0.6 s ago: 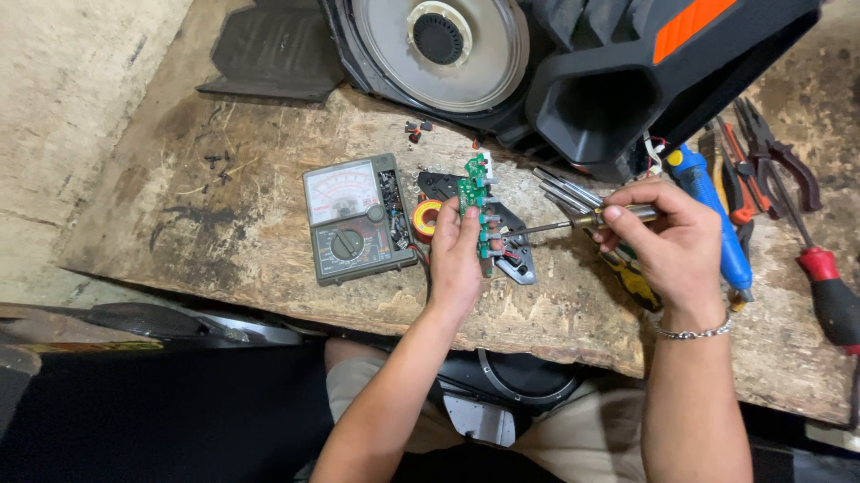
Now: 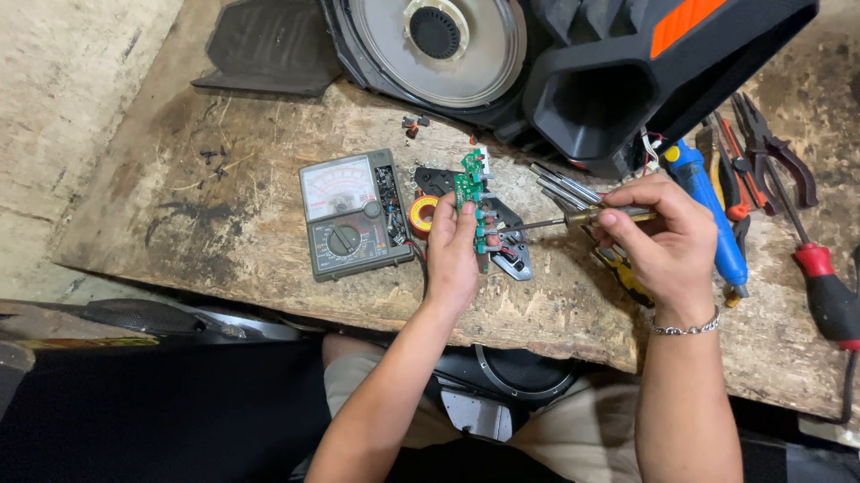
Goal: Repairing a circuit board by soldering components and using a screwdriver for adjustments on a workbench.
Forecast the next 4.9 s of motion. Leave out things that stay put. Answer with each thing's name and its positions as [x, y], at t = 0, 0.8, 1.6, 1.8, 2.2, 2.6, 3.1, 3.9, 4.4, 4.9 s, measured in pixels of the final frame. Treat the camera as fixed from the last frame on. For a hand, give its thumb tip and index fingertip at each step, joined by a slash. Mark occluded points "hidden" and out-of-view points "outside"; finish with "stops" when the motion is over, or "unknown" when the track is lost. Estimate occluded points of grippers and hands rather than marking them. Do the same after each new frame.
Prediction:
green circuit board: [473, 196] [473, 197] [472, 196] [472, 196] [469, 195] [469, 195] [471, 196] [477, 196] [478, 218] [463, 225]
screwdriver with translucent yellowish handle: [575, 219] [574, 222] [571, 232] [569, 233] [567, 233] [565, 233] [569, 235] [602, 218] [604, 271] [609, 260]
left hand: [470, 208]/[473, 197] [469, 207]/[473, 196] [469, 206]/[472, 195] [468, 205]/[471, 194] [467, 205]/[470, 193] [466, 204]/[471, 194] [468, 205]/[471, 194] [472, 204]/[476, 194] [476, 212]/[470, 200] [430, 210]/[486, 206]
right hand: [602, 211]/[612, 204] [601, 217]/[607, 202] [591, 220]/[600, 219] [589, 222]/[598, 217] [592, 236]/[599, 209] [593, 231]/[598, 204] [596, 238]/[607, 203] [622, 209]/[628, 194] [635, 310]/[649, 280] [717, 256]/[763, 223]

